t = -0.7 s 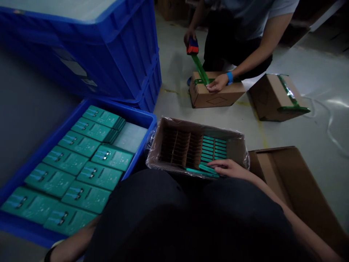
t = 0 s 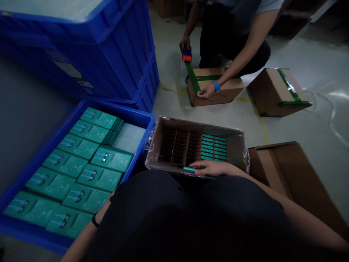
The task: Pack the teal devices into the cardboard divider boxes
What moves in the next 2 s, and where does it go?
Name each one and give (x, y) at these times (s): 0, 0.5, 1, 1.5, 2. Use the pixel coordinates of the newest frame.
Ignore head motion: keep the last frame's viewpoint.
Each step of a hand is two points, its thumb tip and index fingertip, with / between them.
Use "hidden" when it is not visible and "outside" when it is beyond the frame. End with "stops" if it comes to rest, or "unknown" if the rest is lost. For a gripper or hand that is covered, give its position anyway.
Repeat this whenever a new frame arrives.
stack of teal devices: (197, 171) (206, 176) hidden hidden hidden
stack of teal devices: (112, 159) (112, 159) (117, 163) (83, 162) hidden
right hand: (196, 174)/(189, 165) (214, 179)/(208, 175) (210, 173)/(210, 171) (227, 163)/(222, 158) unknown

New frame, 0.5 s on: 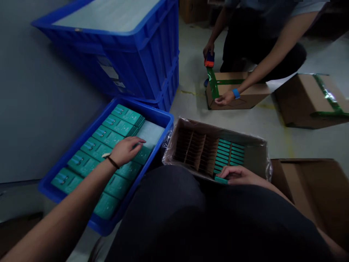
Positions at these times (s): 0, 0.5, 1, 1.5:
stack of teal devices: (140, 154) (140, 154) (121, 148) hidden
left hand: (144, 147)/(147, 144) (138, 159)/(152, 151) (129, 150)/(144, 143) unknown
right hand: (231, 184)/(224, 179) (226, 177)/(226, 175) (246, 169)/(241, 164) unknown

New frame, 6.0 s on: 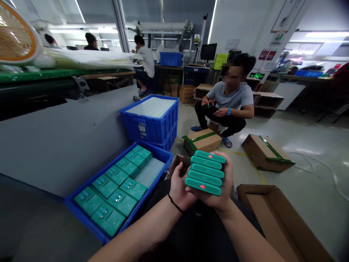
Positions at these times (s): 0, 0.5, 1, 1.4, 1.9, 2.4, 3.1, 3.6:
stack of teal devices: (206, 173) (210, 164) (210, 172) (203, 169) (203, 169) (205, 172) (197, 170) (195, 168)
left hand: (188, 162)/(201, 162) (193, 166)/(205, 166) (176, 163)/(178, 158) (169, 165)/(171, 162) (185, 172)/(189, 167) (200, 179)/(200, 169) (195, 172)/(197, 170) (194, 170)/(190, 169)
right hand: (189, 191)/(216, 155) (204, 169)/(209, 153) (206, 172)/(213, 167) (200, 176)/(206, 165) (200, 177)/(208, 165) (204, 179)/(208, 170) (204, 172)/(201, 168) (200, 173)/(199, 172)

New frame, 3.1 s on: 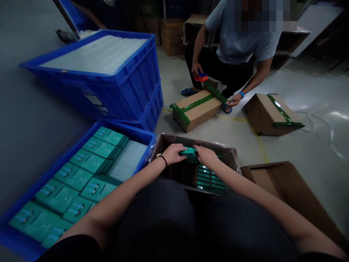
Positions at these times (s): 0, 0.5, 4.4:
stack of teal devices: (98, 189) (98, 189) (186, 164)
left hand: (187, 158)/(189, 154) (185, 153)/(180, 152) (159, 203)/(202, 220)

